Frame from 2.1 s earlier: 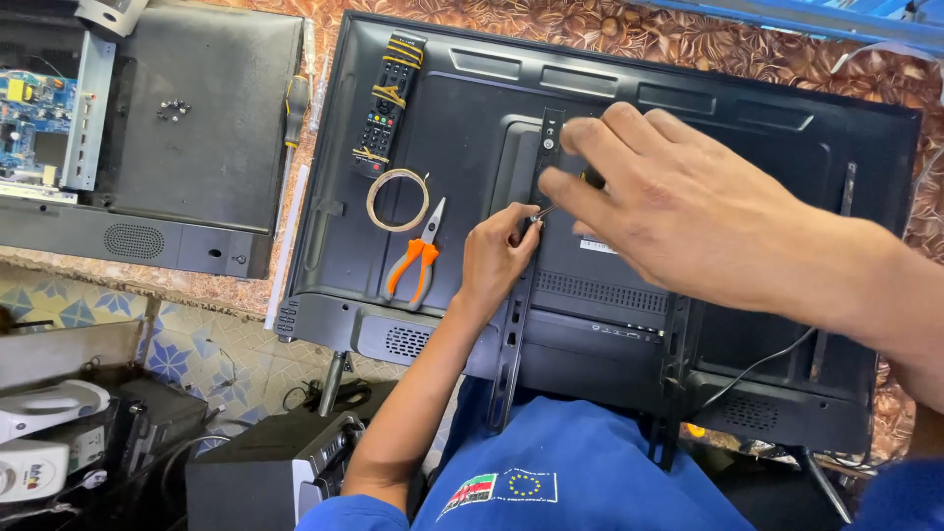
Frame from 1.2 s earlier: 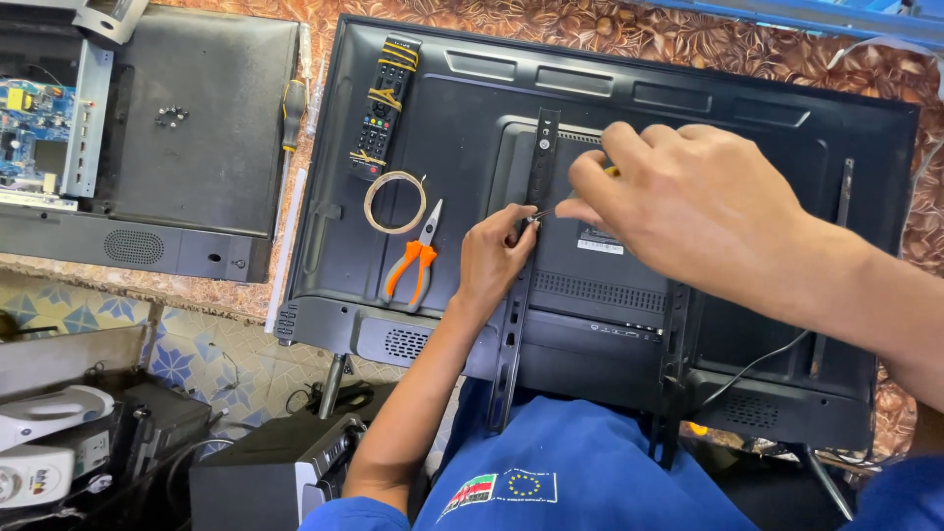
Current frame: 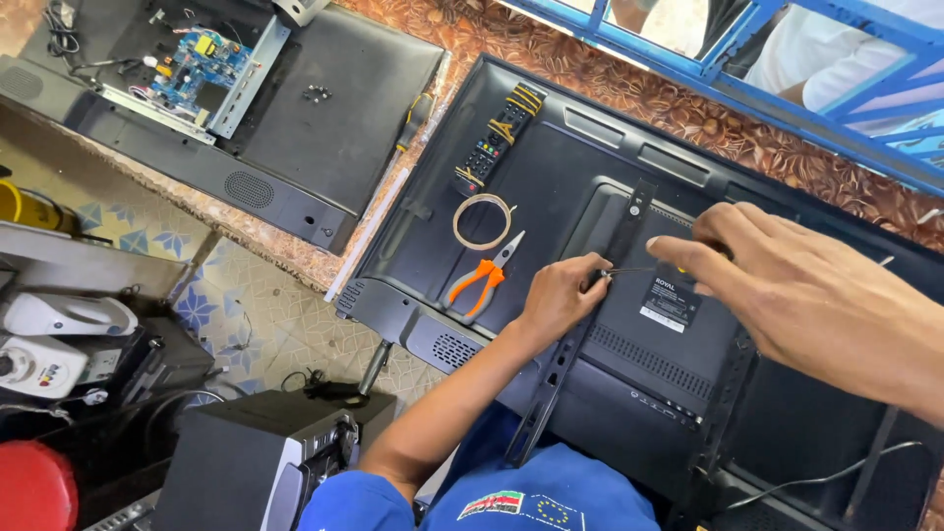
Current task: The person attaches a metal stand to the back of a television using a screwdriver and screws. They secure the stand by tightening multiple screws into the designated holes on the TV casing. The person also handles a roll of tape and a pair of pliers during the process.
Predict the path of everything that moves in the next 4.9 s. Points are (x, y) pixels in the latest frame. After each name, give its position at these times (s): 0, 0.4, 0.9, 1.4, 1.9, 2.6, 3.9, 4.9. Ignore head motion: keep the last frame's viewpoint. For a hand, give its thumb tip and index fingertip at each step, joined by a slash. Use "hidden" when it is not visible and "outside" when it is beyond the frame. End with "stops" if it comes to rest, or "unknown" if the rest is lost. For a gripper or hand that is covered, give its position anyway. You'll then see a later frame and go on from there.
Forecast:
yellow and black screwdriver: (681, 265) (677, 258) (695, 247) (697, 243) (702, 246) (691, 249) (667, 227) hidden
silver screw with washer: (605, 273) (607, 272) (613, 273) (615, 272) (618, 274) (622, 274) hidden (631, 278)
left hand: (607, 279)/(608, 270) (605, 275)/(608, 268) (610, 277)/(611, 269) (609, 276)/(613, 268) (607, 278)/(612, 268) (607, 277)/(610, 269) (658, 263)/(647, 276) (604, 277)/(587, 278)
right hand: (753, 293)/(659, 243) (682, 271)/(691, 229) (708, 278)/(676, 214) (750, 268)/(686, 245) (682, 260)/(731, 257) (666, 243)/(721, 240) (844, 320)/(840, 298) (711, 268)/(685, 260)

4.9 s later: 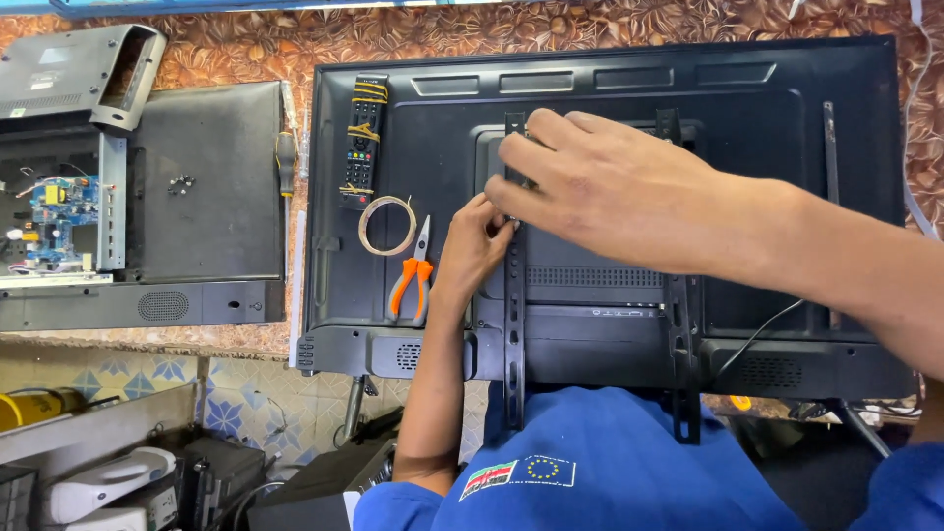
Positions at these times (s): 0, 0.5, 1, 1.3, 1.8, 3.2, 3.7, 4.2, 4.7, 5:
yellow and black screwdriver: hidden hidden hidden (525, 191) (522, 181) (566, 198) (566, 187) (541, 185) (551, 193) (560, 191)
left hand: (506, 224)/(488, 234) (508, 226)/(523, 219) (505, 227)/(486, 238) (508, 227)/(494, 238) (506, 230)/(515, 219) (535, 250)/(510, 247) (532, 248)/(508, 250) stops
right hand: (550, 182)/(521, 187) (526, 214)/(532, 146) (558, 193)/(464, 191) (604, 208)/(475, 186) (509, 211)/(545, 190) (618, 171)/(591, 175) (597, 201)/(606, 178) (562, 209)/(558, 154) (555, 208)/(587, 190) (560, 207)/(582, 184)

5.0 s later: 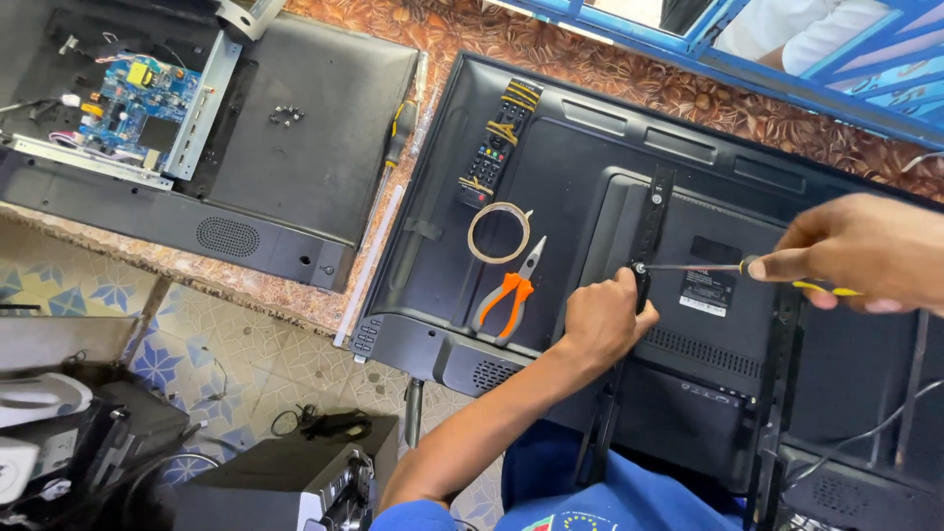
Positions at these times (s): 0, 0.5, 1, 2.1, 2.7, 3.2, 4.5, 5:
yellow and black screwdriver: (752, 268) (734, 272) (735, 275) (749, 270) (768, 294) (911, 397) (856, 453) (855, 442)
left hand: (650, 301)/(621, 300) (648, 301)/(621, 300) (647, 301)/(619, 299) (642, 280)/(617, 293) (650, 282)/(655, 265) (651, 282)/(653, 274) (660, 281)/(658, 280) (662, 282)/(657, 282)
right hand: (750, 284)/(778, 269) (802, 274)/(763, 252) (778, 323)/(753, 247) (759, 287)/(802, 279) (776, 333)/(766, 281) outside (895, 480)/(894, 452) (893, 470)/(892, 442)

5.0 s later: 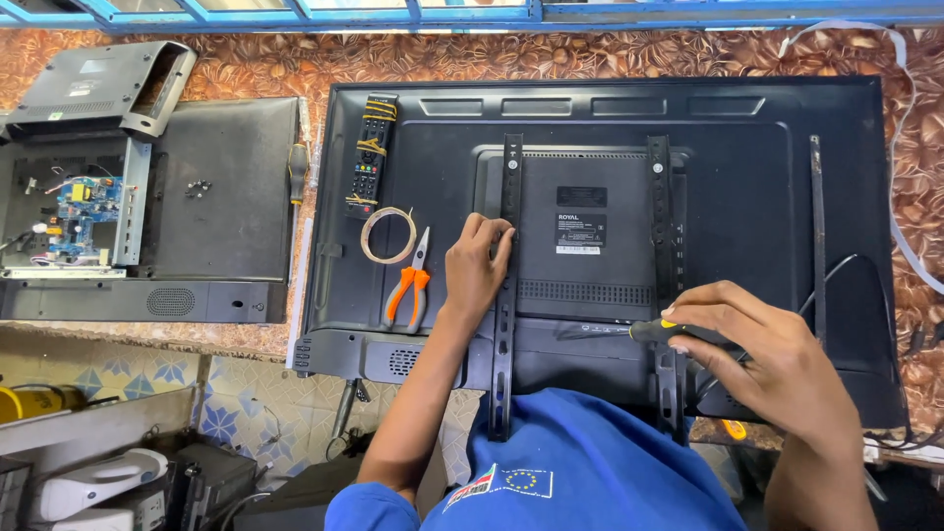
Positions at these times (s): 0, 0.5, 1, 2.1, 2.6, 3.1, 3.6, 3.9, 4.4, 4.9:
yellow and black screwdriver: (643, 330) (669, 330) (674, 328) (759, 264) (740, 262) (735, 247) stops
left hand: (510, 232)/(507, 234) (509, 228)/(512, 233) (507, 233)/(511, 235) (647, 278)/(660, 268) (657, 292)/(666, 289) stops
right hand: (678, 346)/(668, 322) (702, 343)/(695, 318) (712, 338)/(709, 315) (755, 306)/(772, 305) (730, 316)/(746, 295) outside outside outside outside outside

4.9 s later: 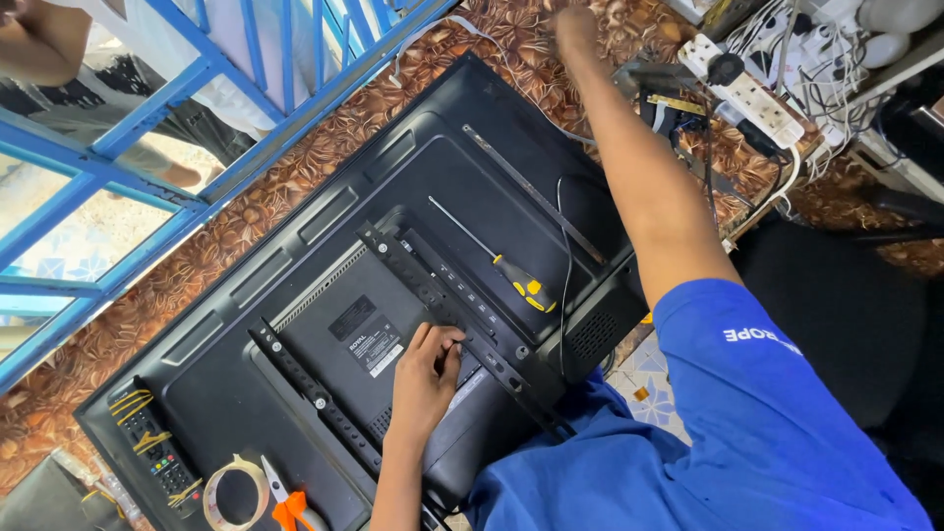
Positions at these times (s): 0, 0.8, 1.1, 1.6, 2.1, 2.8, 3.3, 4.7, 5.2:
silver screw with washer: hidden (415, 209) (416, 337) (419, 347) (450, 360) (433, 349) (423, 345) (422, 345) (441, 331)
left hand: (454, 349)/(463, 343) (417, 335)/(401, 320) (417, 349)/(406, 339) (414, 354)/(405, 350) (410, 355)/(410, 348) (430, 354)/(422, 340) (426, 352)/(410, 326) (421, 346)/(422, 340) (430, 349)/(435, 346)
right hand: (553, 24)/(552, 19) (426, 222)/(427, 221) (420, 325)/(422, 329) (423, 334)/(416, 333) (443, 323)/(441, 326) (443, 315)/(433, 306) (422, 337)/(418, 335) (425, 350)/(420, 337) (443, 333)/(439, 329)

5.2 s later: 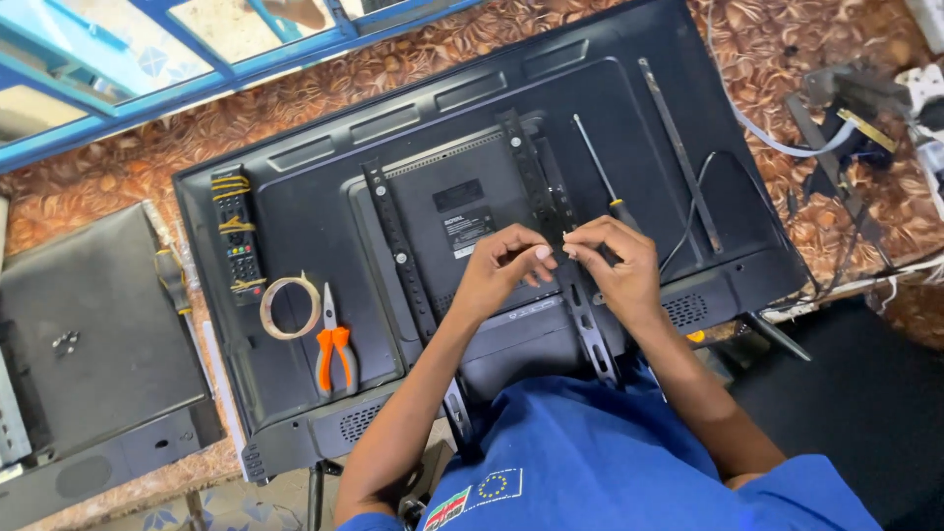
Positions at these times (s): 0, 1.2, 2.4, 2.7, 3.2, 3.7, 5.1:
silver screw with washer: (565, 239) (678, 301) (589, 278) (566, 272) (568, 280) (555, 287) (523, 218)
small black spacer: hidden hidden hidden (542, 241) (565, 282) (550, 284) hidden
left hand: (550, 250)/(552, 250) (770, 131)/(765, 139) (630, 231)/(631, 220) (544, 253)/(540, 234) (562, 288)/(567, 271) (550, 292)/(551, 276) (528, 241)/(522, 256)
right hand: (565, 242)/(565, 236) (687, 299)/(682, 299) (610, 281)/(611, 274) (572, 278)/(572, 274) (576, 280)/(574, 272) (565, 287)/(560, 280) (526, 212)/(518, 209)

